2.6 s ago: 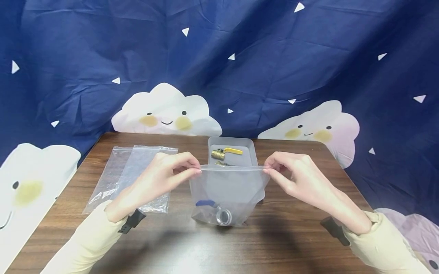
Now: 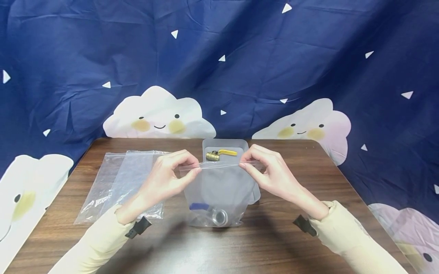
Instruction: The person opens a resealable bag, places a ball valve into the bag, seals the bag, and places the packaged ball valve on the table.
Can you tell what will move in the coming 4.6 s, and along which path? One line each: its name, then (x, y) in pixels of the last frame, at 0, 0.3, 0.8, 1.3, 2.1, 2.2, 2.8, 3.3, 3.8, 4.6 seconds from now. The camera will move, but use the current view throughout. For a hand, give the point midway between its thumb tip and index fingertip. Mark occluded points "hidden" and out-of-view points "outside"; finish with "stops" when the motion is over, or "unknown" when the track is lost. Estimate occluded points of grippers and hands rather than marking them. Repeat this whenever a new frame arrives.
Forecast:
left hand: (204, 169) (208, 170) (212, 170) (217, 170) (221, 171) (221, 172) (205, 172) (205, 174) (203, 175) (192, 172)
right hand: (246, 166) (243, 165) (240, 166) (237, 167) (229, 170) (229, 172) (238, 171) (243, 172) (252, 169) (260, 168)

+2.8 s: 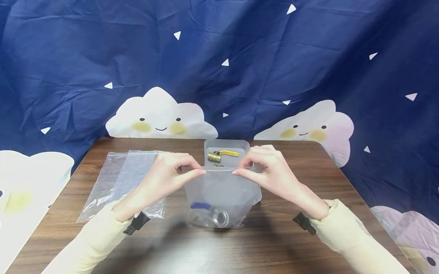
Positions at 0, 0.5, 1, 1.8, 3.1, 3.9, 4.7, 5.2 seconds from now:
clear resealable bag: (220, 196) (219, 199) (219, 198) (220, 196) (220, 198) (219, 199) (218, 199) (214, 206)
steel ball valve with blue handle: (215, 215) (216, 218) (215, 217) (215, 216) (216, 218) (214, 218) (213, 219) (212, 229)
left hand: (208, 174) (208, 175) (206, 176) (195, 173) (193, 173) (192, 174) (190, 174) (188, 174)
right hand: (242, 172) (246, 173) (256, 171) (263, 169) (266, 171) (239, 216) (228, 220) (230, 229)

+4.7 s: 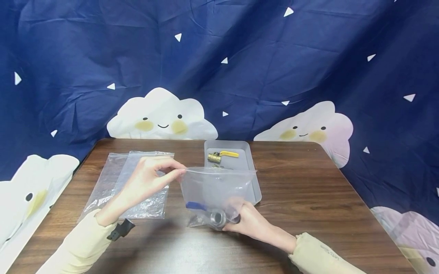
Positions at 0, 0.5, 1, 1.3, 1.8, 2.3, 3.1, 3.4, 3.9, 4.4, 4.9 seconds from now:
clear resealable bag: (217, 197) (214, 204) (215, 214) (214, 213) (212, 214) (217, 215) (219, 216) (221, 217) (224, 219) (231, 219) (243, 217)
steel ball valve with blue handle: (213, 217) (212, 226) (219, 240) (217, 235) (216, 233) (221, 238) (223, 239) (225, 240) (228, 242) (235, 243) (247, 242)
left hand: (190, 172) (188, 171) (190, 174) (190, 175) (189, 173) (191, 176) (191, 176) (191, 177) (176, 177) (155, 178) (143, 178)
right hand: (228, 219) (230, 227) (236, 236) (233, 237) (230, 235) (236, 237) (239, 236) (241, 238) (245, 239) (253, 238) (264, 238)

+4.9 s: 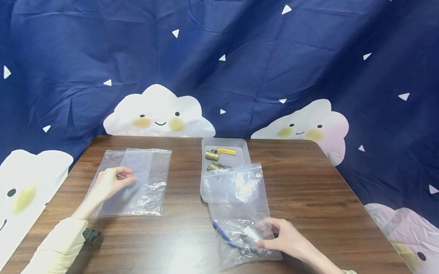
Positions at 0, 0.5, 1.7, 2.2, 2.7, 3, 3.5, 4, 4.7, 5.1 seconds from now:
clear resealable bag: (240, 214) (259, 211) (285, 205) (296, 194) (291, 184) (288, 181) (285, 177) (286, 176) (286, 176) (286, 179)
steel ball valve with blue handle: (244, 238) (262, 237) (290, 231) (297, 215) (292, 205) (291, 201) (291, 197) stops
left hand: (140, 175) (137, 176) (124, 179) stops
right hand: (261, 234) (279, 232) (307, 225) (316, 214) (312, 202) (309, 199) (308, 194) (309, 192) (320, 192) (318, 194)

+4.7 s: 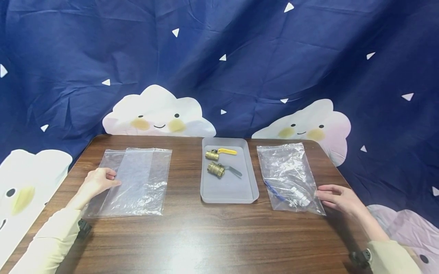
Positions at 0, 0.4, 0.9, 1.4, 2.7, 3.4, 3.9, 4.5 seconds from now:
clear resealable bag: (139, 180) (139, 180) (139, 180) (139, 180) (139, 180) (143, 183) (144, 185) (149, 191)
left hand: (123, 179) (124, 179) (124, 177) (123, 179) (126, 182) (127, 186) (128, 188) (132, 191)
right hand: (322, 193) (319, 195) (301, 200) (278, 210) (182, 211) (180, 205) (179, 205) (173, 210)

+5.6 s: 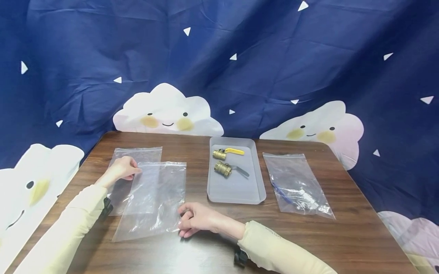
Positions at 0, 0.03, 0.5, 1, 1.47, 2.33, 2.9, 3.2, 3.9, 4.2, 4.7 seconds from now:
clear resealable bag: (155, 199) (155, 198) (155, 201) (154, 202) (156, 203) (156, 204) (157, 202) (161, 198) (182, 194) (193, 192) (206, 197)
left hand: (144, 171) (144, 170) (144, 170) (146, 170) (145, 169) (145, 169) (145, 164) (150, 159) (164, 154) (171, 154) (181, 159)
right hand: (182, 220) (182, 220) (183, 222) (183, 223) (184, 224) (184, 224) (186, 224) (192, 224) (215, 232) (226, 233) (242, 229)

